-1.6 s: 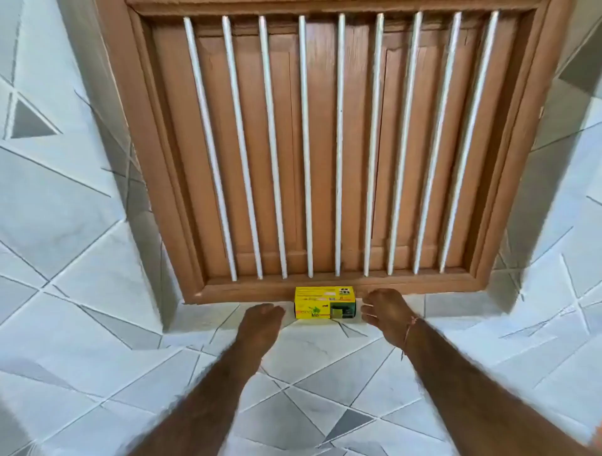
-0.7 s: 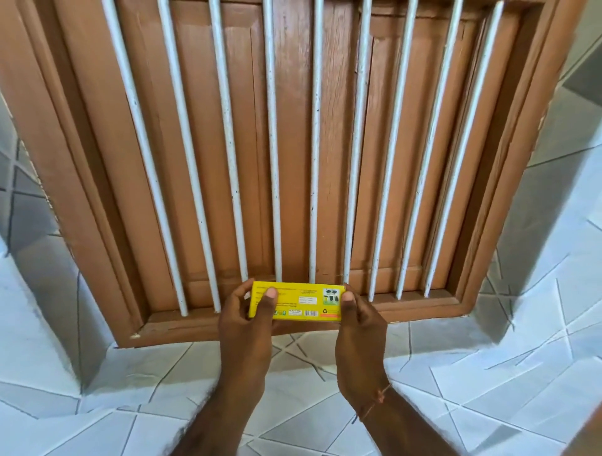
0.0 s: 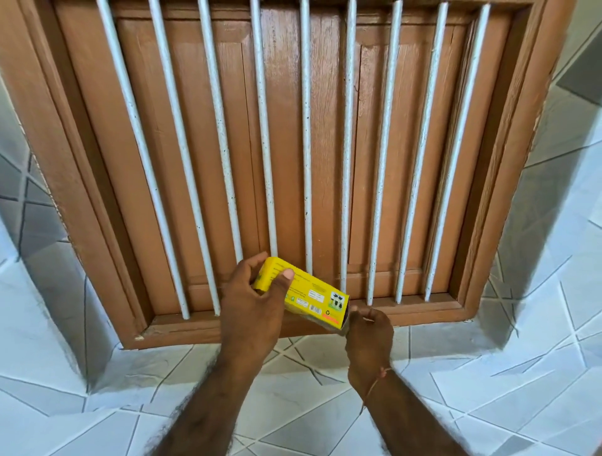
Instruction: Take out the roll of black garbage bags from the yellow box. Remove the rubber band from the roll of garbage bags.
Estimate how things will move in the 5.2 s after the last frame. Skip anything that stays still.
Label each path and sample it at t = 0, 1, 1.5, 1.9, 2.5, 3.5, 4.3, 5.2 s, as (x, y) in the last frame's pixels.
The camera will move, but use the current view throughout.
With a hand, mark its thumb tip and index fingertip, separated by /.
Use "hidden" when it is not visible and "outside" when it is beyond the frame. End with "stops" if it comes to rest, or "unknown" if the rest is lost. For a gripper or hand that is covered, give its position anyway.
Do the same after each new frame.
yellow cardboard box: (303, 294) (243, 311) (251, 344) (232, 349) stops
roll of black garbage bags: hidden (370, 325) (353, 333) (330, 316) (346, 318) (365, 323) (377, 368) outside
thin pale rubber band: hidden (373, 301) (346, 322) (303, 317) (290, 320) (301, 319) (255, 382) (75, 449)
single black garbage bag: hidden hidden hidden hidden hidden (340, 327) (313, 359) outside
left hand: (286, 266)/(269, 251) (223, 285)/(214, 288) (234, 317)/(226, 317) (317, 316)/(317, 304) (303, 305)/(312, 309) (330, 322)/(339, 314) (254, 349)/(264, 332) outside/(106, 442)
right hand: (351, 305)/(347, 311) (381, 318)/(373, 316) (377, 317)/(371, 316) (365, 296)/(347, 299) (343, 305)/(330, 302) (360, 303)/(345, 307) (377, 348)/(336, 330) outside/(282, 446)

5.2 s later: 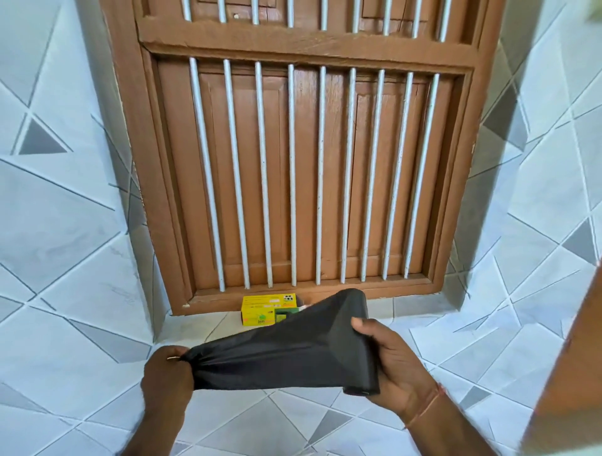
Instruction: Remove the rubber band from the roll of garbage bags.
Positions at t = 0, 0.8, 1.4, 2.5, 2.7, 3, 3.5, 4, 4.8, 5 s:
roll of black garbage bags: (357, 342) (381, 330) (401, 333) (394, 334) (387, 339) (401, 335) (402, 338) (413, 315) (355, 344) (361, 343)
thin pale rubber band: (173, 358) hidden hidden hidden hidden hidden hidden hidden (313, 377) (323, 361)
single black garbage bag: (268, 357) (351, 389) (351, 349) (301, 354) (320, 367) (353, 353) (381, 385) (363, 372) (309, 358) (325, 361)
left hand: (178, 366)/(192, 356) (335, 331)/(333, 324) (334, 324)/(332, 332) (229, 338)/(226, 346) (314, 312)/(313, 298) (336, 305)/(338, 319) (367, 308)/(364, 325) (304, 305)/(315, 320) (297, 351)/(285, 362) (322, 377)/(310, 379)
right hand: (349, 330)/(327, 320) (358, 328)/(345, 313) (380, 322)/(361, 318) (377, 324)/(353, 308) (363, 330)/(345, 312) (372, 313)/(353, 307) (370, 289)/(358, 298) (404, 268)/(403, 284) (329, 312)/(334, 317) (335, 314)/(342, 316)

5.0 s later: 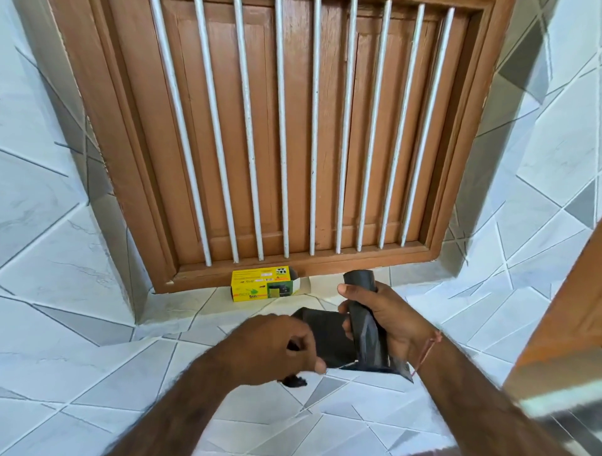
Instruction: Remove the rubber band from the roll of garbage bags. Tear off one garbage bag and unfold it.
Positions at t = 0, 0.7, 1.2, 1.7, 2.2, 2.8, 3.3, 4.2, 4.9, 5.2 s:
roll of black garbage bags: (365, 320) (376, 283) (351, 278) (325, 279) (320, 281) (334, 261) (315, 268) (343, 264) (329, 259) (331, 246)
thin pale rubber band: (324, 340) (355, 287) (326, 277) (298, 266) (300, 280) (326, 294) (327, 286) hidden hidden hidden
single black garbage bag: (326, 340) (336, 290) (322, 302) (294, 299) (299, 304) (314, 327) (308, 306) (317, 309) (312, 311) (318, 309)
left hand: (324, 358)/(311, 360) (338, 279)/(327, 286) (313, 291)/(316, 295) (302, 273)/(305, 281) (298, 267)/(305, 278) (318, 289)/(312, 315) (285, 266)/(294, 274) (274, 276)/(264, 275) (284, 285)/(285, 263) (293, 283)/(298, 258)
right hand: (336, 290)/(343, 291) (367, 275)/(341, 269) (339, 266)/(325, 265) (308, 266)/(308, 267) (300, 269)/(304, 272) (342, 232)/(330, 244) (325, 262)/(324, 257) (347, 249)/(350, 248) (332, 245)/(334, 248) (336, 233)/(332, 237)

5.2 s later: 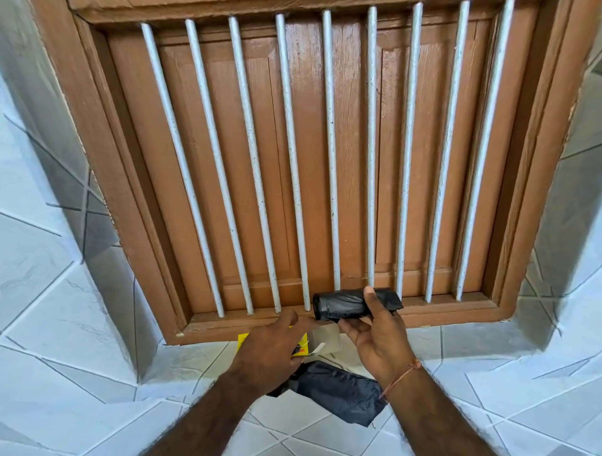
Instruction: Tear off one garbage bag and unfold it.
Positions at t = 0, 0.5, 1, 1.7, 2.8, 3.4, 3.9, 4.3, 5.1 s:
yellow cardboard box: (273, 345) (285, 336) (290, 338) (297, 329) (312, 331) (304, 349) stops
roll of black garbage bags: (357, 304) (347, 311) (350, 312) (329, 308) hidden hidden hidden hidden hidden
single black garbage bag: (337, 391) (333, 399) (333, 401) (329, 402) (335, 400) (324, 407) stops
left hand: (307, 352)/(314, 319) (313, 347)/(306, 298) (317, 346)/(310, 297) (326, 332)/(320, 282) (325, 344)/(326, 310) (286, 360)/(276, 328) (287, 357)/(280, 332) stops
right hand: (362, 289)/(360, 291) (349, 294)/(373, 288) (350, 300)/(380, 283) (334, 310)/(322, 313) (328, 324)/(339, 297) (346, 333)/(345, 333) (336, 327)/(339, 333) (338, 334)/(337, 337) (345, 338)/(334, 337)

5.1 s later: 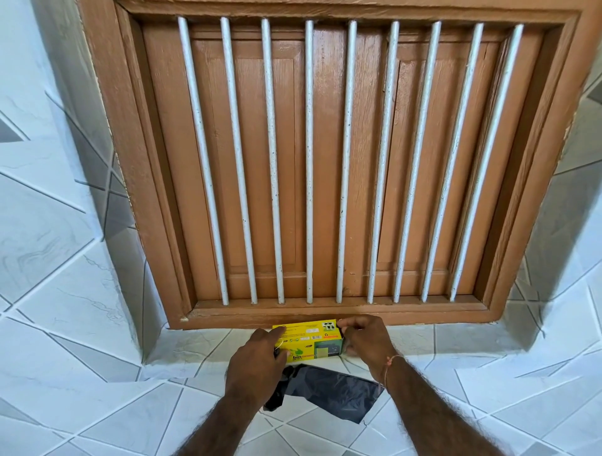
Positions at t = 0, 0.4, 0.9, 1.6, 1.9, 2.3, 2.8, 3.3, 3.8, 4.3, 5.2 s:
thin pale rubber band: hidden hidden hidden (245, 282) (149, 264) hidden hidden hidden hidden hidden hidden
single black garbage bag: (325, 391) (322, 391) (323, 390) (265, 366) (248, 377) outside outside outside outside hidden hidden
left hand: (289, 344)/(285, 320) (289, 343)/(284, 319) (288, 343)/(282, 320) (266, 281)/(280, 293) (169, 251)/(188, 269) outside outside outside outside outside outside
right hand: (346, 329)/(336, 327) (342, 332)/(338, 327) (344, 338)/(331, 329) (273, 411)/(271, 402) outside outside outside unknown

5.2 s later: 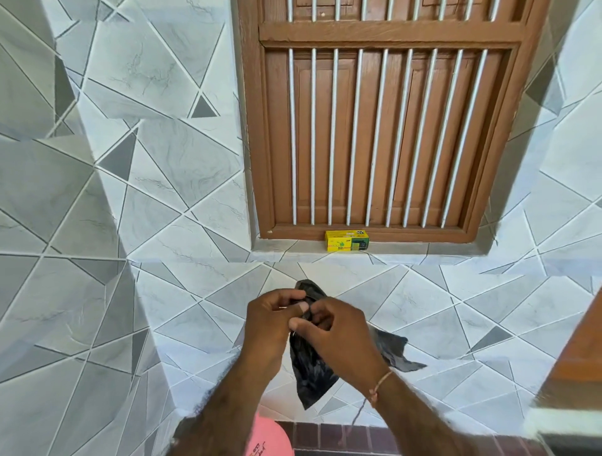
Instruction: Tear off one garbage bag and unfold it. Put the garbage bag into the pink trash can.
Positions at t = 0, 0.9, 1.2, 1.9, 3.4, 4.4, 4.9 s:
single black garbage bag: (311, 357) (329, 331) (313, 329) (334, 339) (339, 369) (332, 338) (329, 323)
left hand: (303, 308)/(305, 296) (280, 316)/(293, 316) (266, 311)/(272, 313) (284, 320)/(281, 324) (279, 350)/(287, 344) unknown
right hand: (294, 318)/(307, 317) (363, 311)/(360, 310) (357, 328)/(345, 318) (386, 354)/(380, 342) (412, 352)/(403, 339) unknown

